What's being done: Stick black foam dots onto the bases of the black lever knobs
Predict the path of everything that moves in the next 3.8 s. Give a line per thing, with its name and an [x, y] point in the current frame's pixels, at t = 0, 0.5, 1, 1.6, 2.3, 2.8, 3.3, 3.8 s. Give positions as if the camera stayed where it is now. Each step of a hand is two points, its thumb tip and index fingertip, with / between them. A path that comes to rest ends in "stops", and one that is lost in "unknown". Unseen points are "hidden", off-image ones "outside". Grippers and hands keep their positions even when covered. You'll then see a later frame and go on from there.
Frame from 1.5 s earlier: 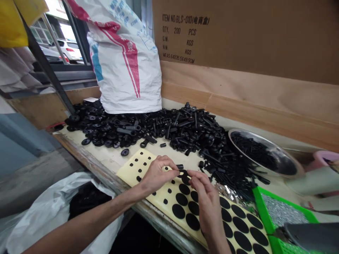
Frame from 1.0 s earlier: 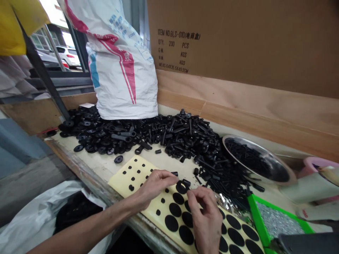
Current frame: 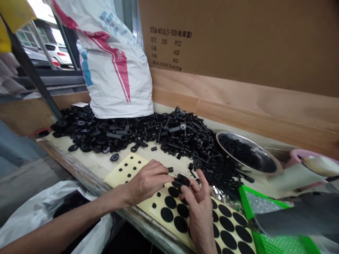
black lever knob: [179, 182] [157, 173] [160, 180] [162, 181] stops
black foam dot: [197, 165] [186, 171] [170, 191] stops
left hand: [167, 180]/[175, 183] [159, 175]/[163, 177] [162, 180]/[165, 184] [165, 180]/[167, 184] stops
right hand: [186, 182]/[198, 169] [178, 193]/[186, 182] [177, 191]/[178, 202] [177, 191]/[178, 203] [177, 189]/[178, 199] [177, 190]/[178, 200] [176, 189]/[177, 199] [176, 190]/[175, 198]

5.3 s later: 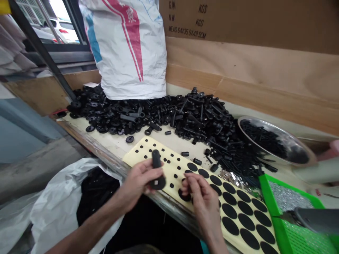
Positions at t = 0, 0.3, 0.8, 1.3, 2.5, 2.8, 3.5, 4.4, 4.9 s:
black foam dot: [184, 195] [184, 195] [184, 195] [182, 198] [186, 205] [190, 203] [203, 197] [203, 193] [202, 178]
left hand: [159, 169]/[162, 165] [121, 175]/[122, 167] [181, 208]/[183, 197] [179, 188]/[184, 191] [186, 195]/[185, 202] [187, 193]/[183, 198] [188, 192]/[193, 190] [195, 165]/[197, 167] [195, 125]/[200, 121]
right hand: [194, 178]/[187, 177] [193, 200]/[193, 191] [190, 201]/[188, 202] [187, 205]/[184, 204] [190, 211]/[186, 214] [192, 228]/[187, 232] [214, 207]/[208, 205] [212, 198]/[210, 201] unknown

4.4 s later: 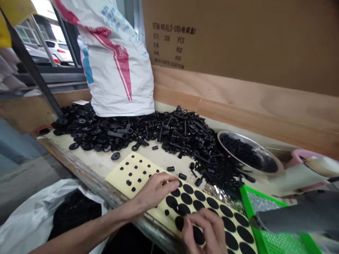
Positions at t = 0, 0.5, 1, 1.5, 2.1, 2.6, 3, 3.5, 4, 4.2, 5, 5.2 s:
black lever knob: hidden hidden [174, 152] [172, 172] [164, 179] [165, 180] [167, 180] [167, 180] [166, 180] [165, 180] stops
black foam dot: [183, 210] [182, 194] [181, 180] [180, 169] [173, 193] [171, 193] stops
left hand: [176, 180]/[179, 182] [180, 140]/[184, 136] [177, 151]/[181, 147] [166, 172]/[168, 163] [164, 177]/[167, 179] [168, 177]/[170, 181] [169, 178]/[172, 180] [168, 179]/[172, 180] [166, 179]/[171, 181] [166, 179]/[170, 182] [168, 187]/[169, 178] [167, 190]/[167, 179]

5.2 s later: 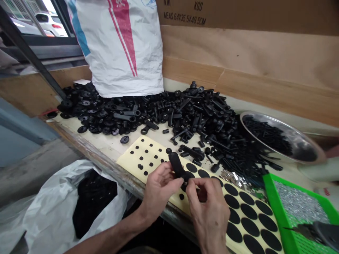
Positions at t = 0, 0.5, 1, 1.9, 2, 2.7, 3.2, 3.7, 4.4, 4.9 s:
black lever knob: hidden hidden hidden hidden hidden hidden [194, 153] [180, 167] [163, 169] [165, 169]
black foam dot: [187, 191] [187, 191] [187, 191] [186, 198] [187, 202] [209, 202] [235, 184] [209, 159] [173, 185] [174, 184]
left hand: [183, 178]/[182, 166] [180, 177]/[180, 167] [101, 176]/[104, 168] [178, 197]/[183, 190] [181, 194]/[185, 193] [201, 180]/[201, 187] [191, 148]/[197, 150] [178, 166]/[186, 167] [165, 168]/[171, 169] [168, 170]/[174, 171]
right hand: [192, 180]/[192, 186] [201, 178]/[192, 178] [197, 193]/[197, 188] [192, 200]/[191, 205] [194, 202]/[195, 207] [216, 196]/[213, 201] [226, 192]/[231, 185] [184, 185]/[208, 167] [181, 186]/[182, 192] [183, 185]/[182, 188]

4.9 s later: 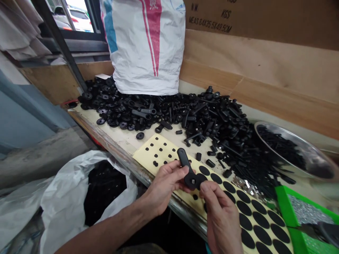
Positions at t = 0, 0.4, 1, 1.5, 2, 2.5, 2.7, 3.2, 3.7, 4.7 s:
black lever knob: [186, 167] [187, 167] [184, 166] [178, 164] [178, 170] hidden hidden hidden hidden hidden
black foam dot: [198, 181] [198, 180] [193, 175] [189, 178] [185, 182] hidden hidden hidden hidden hidden
black foam dot: [204, 171] [204, 171] [204, 171] [204, 171] [204, 171] [204, 171] [204, 171] [203, 168] [203, 168] [223, 170]
left hand: [191, 168]/[195, 170] [192, 166]/[196, 168] [193, 176]/[190, 165] [186, 173]/[186, 166] [188, 173]/[188, 171] [128, 164]/[129, 158] [190, 177]/[195, 171] [204, 183]/[204, 172] [204, 182]/[205, 173] [200, 159]/[208, 165]
right hand: [203, 184]/[200, 187] [202, 184]/[200, 187] [200, 179]/[199, 185] [210, 175]/[206, 171] [193, 178]/[187, 176] [230, 190]/[224, 185] [215, 173]/[210, 172] [211, 173]/[208, 173] [214, 175]/[209, 173] [234, 178]/[230, 177]

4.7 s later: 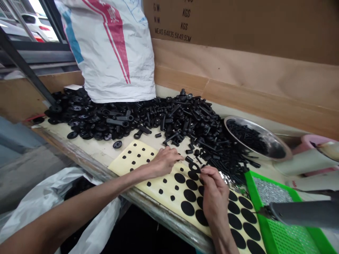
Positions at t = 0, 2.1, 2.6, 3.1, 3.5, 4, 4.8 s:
black lever knob: hidden [172, 152] [169, 172] [159, 171] [162, 172] [164, 171] [165, 170]
black foam dot: [194, 167] hidden [202, 155] [176, 182] stops
left hand: [175, 160]/[183, 164] [167, 148]/[166, 145] [166, 173]/[169, 165] [162, 174]/[169, 173] [165, 173]/[172, 174] [168, 172]/[175, 173] [168, 171]/[175, 171]

